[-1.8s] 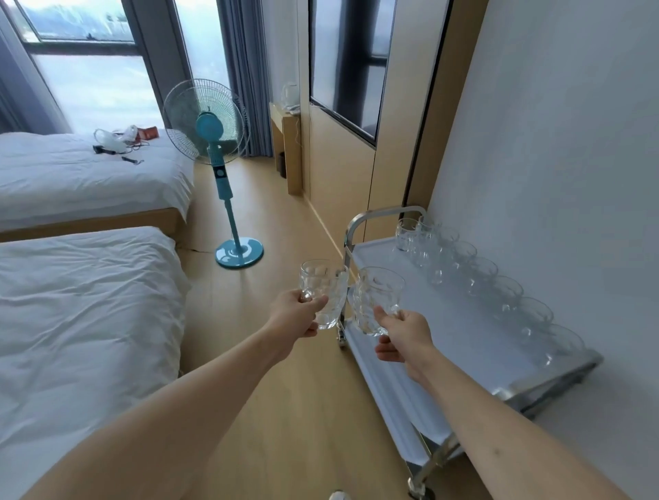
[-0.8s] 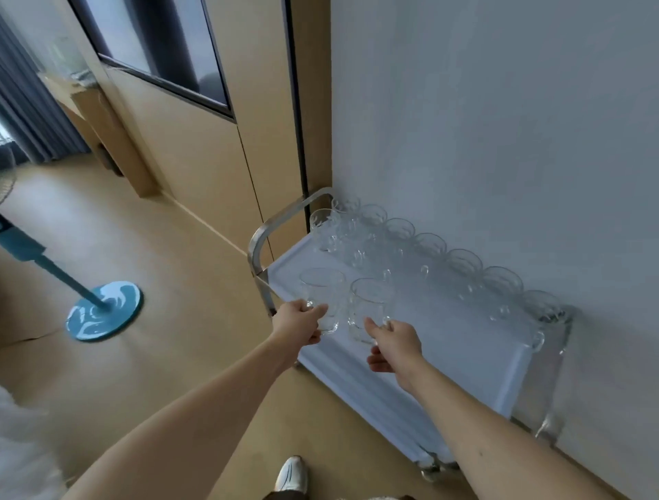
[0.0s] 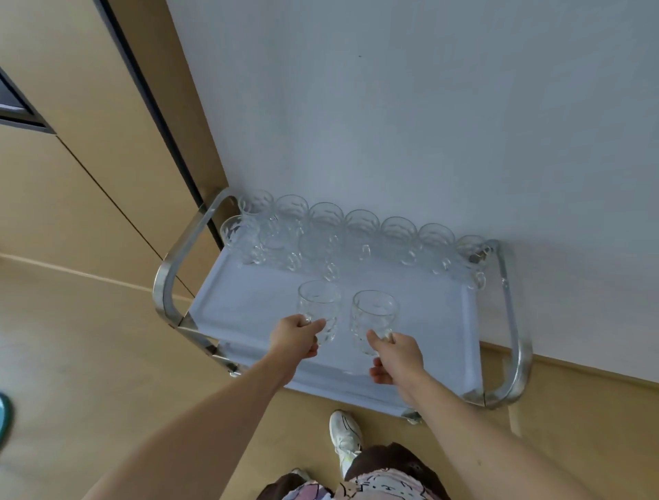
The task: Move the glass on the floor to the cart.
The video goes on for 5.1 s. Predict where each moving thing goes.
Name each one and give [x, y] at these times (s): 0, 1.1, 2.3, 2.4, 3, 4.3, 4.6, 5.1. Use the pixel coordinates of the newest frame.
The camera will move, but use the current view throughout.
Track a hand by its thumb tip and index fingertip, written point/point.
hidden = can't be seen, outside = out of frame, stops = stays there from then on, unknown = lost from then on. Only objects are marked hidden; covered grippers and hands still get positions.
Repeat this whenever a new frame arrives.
clear glass mug: [320, 307] [337, 303] [360, 293] [368, 285] [366, 254] stops
clear glass mug: [374, 318] [384, 310] [398, 301] [406, 297] [408, 281] [395, 264] [395, 264] [401, 259]
left hand: [320, 323]/[304, 331] [353, 332]/[348, 342] [354, 321]/[360, 274] [362, 314]/[366, 268] [368, 281]/[361, 245] [327, 259]/[320, 263] [331, 259]/[325, 256] [358, 250]/[357, 228]
right hand: [369, 331]/[384, 349] [384, 335]/[395, 341] [383, 318]/[417, 287] [391, 313]/[425, 283] [393, 295]/[429, 268] [382, 284]/[407, 250] [381, 284]/[408, 248] [390, 273]/[423, 239]

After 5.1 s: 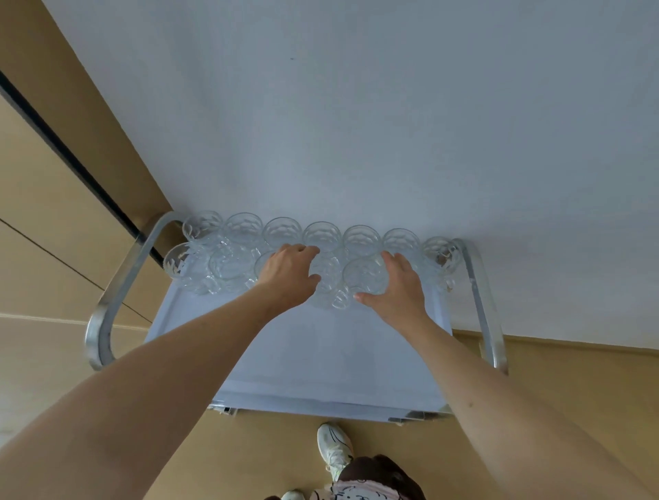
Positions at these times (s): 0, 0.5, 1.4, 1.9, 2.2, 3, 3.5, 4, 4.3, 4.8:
left hand: [317, 273]/[314, 248] [405, 279]/[410, 229] outside unknown
right hand: [354, 294]/[385, 252] [433, 312]/[482, 266] outside unknown

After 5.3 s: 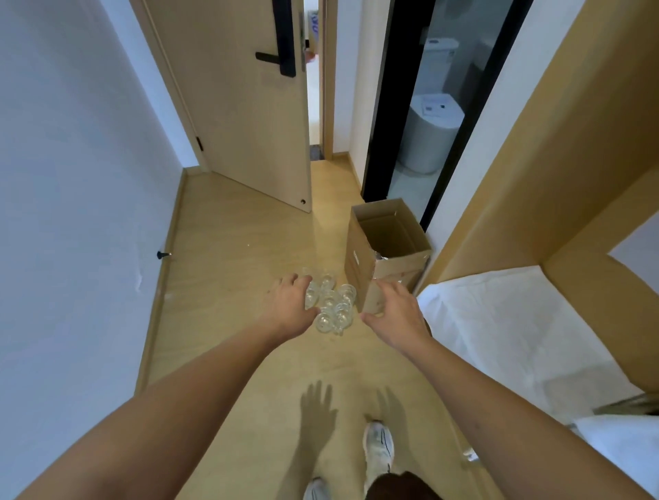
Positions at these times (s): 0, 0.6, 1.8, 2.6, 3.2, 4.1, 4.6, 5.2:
clear glass mug: [325, 323] [325, 323] [325, 323] [323, 319] [320, 321] [302, 258] [233, 131] outside
clear glass mug: [342, 322] [342, 322] [342, 322] [345, 317] [344, 321] [342, 266] [297, 142] outside
left hand: [318, 307]/[307, 277] [330, 245]/[320, 230] [333, 324]/[327, 315] [337, 323]/[338, 324] [333, 327]/[335, 327] [311, 261]/[316, 265] [242, 134]/[251, 141] outside
right hand: [361, 312]/[376, 285] [356, 250]/[364, 233] [348, 324]/[356, 315] [340, 335]/[337, 329] [337, 335]/[339, 332] [335, 271]/[343, 275] [283, 145]/[296, 151] outside

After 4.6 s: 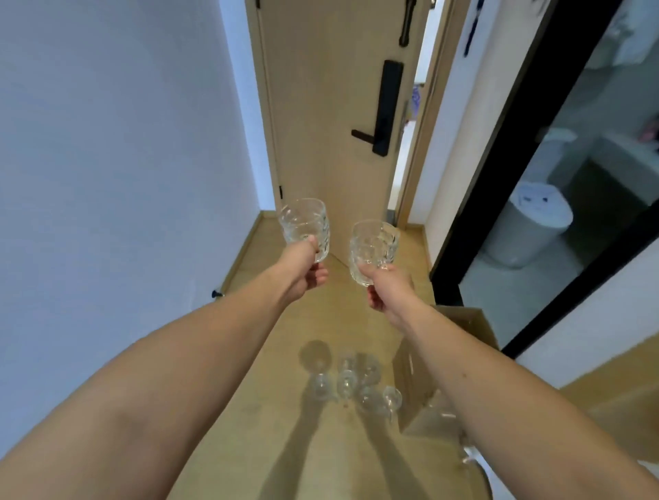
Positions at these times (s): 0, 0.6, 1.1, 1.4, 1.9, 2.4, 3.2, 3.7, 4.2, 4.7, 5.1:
clear glass mug: [306, 228] [82, 57] hidden hidden hidden hidden hidden hidden hidden hidden hidden
clear glass mug: [373, 249] [249, 100] outside hidden hidden hidden hidden hidden hidden hidden hidden
left hand: [313, 243]/[321, 252] [115, 77]/[136, 95] unknown
right hand: [356, 265]/[369, 273] [239, 112]/[267, 120] outside unknown

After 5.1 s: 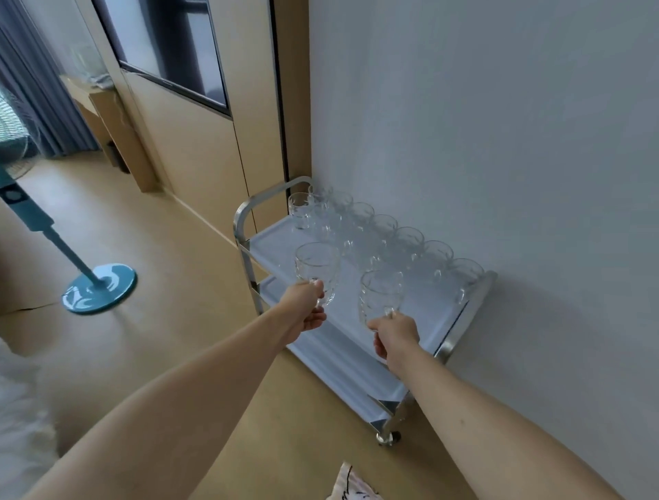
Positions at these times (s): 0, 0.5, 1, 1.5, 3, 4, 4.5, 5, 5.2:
clear glass mug: [316, 271] [321, 246] [335, 251] [369, 262] [381, 266] [383, 264] [379, 265] [329, 237] [304, 226]
clear glass mug: [382, 295] [378, 285] [379, 299] [405, 301] [418, 294] [422, 271] stops
left hand: [317, 285]/[322, 297] [323, 268]/[323, 279] [340, 276]/[337, 285] [364, 288]/[361, 297] [380, 296]/[380, 266] [381, 297]/[381, 265] [379, 294]/[376, 265] [336, 263]/[327, 236] [313, 251]/[305, 227]
right hand: [371, 328]/[376, 318] [363, 312]/[370, 310] [358, 320]/[362, 322] [382, 320]/[389, 325] [398, 301]/[439, 294] [403, 285]/[442, 276] [382, 305]/[405, 296] [351, 281]/[370, 270] [329, 266]/[349, 257]

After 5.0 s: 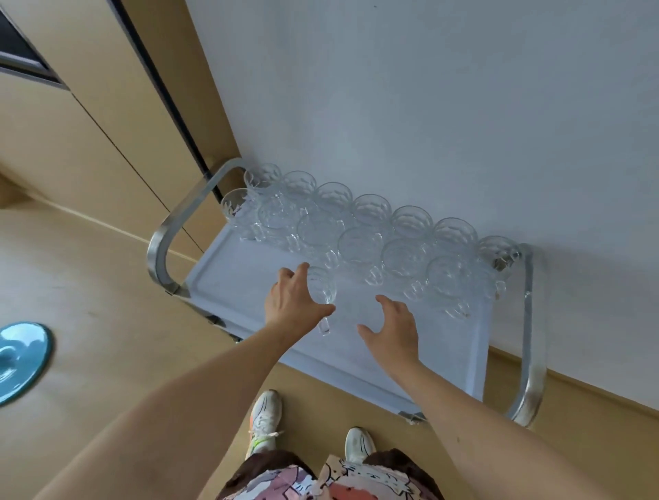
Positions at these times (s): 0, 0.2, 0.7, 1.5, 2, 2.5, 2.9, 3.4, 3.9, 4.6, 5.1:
clear glass mug: [318, 287] [271, 276] [210, 249] [205, 223] [201, 224] [201, 224] hidden hidden hidden hidden hidden
left hand: [333, 306]/[305, 264] [292, 295]/[266, 258] [243, 269]/[211, 238] [243, 238]/[209, 228] [237, 237]/[211, 215] [290, 224]/[289, 187] [388, 281]/[409, 235] outside unknown
right hand: [361, 323]/[379, 295] [324, 310]/[343, 283] [267, 292]/[288, 270] [259, 286]/[281, 269] [257, 273]/[279, 255] [303, 245]/[330, 227] [407, 290]/[456, 276] outside unknown

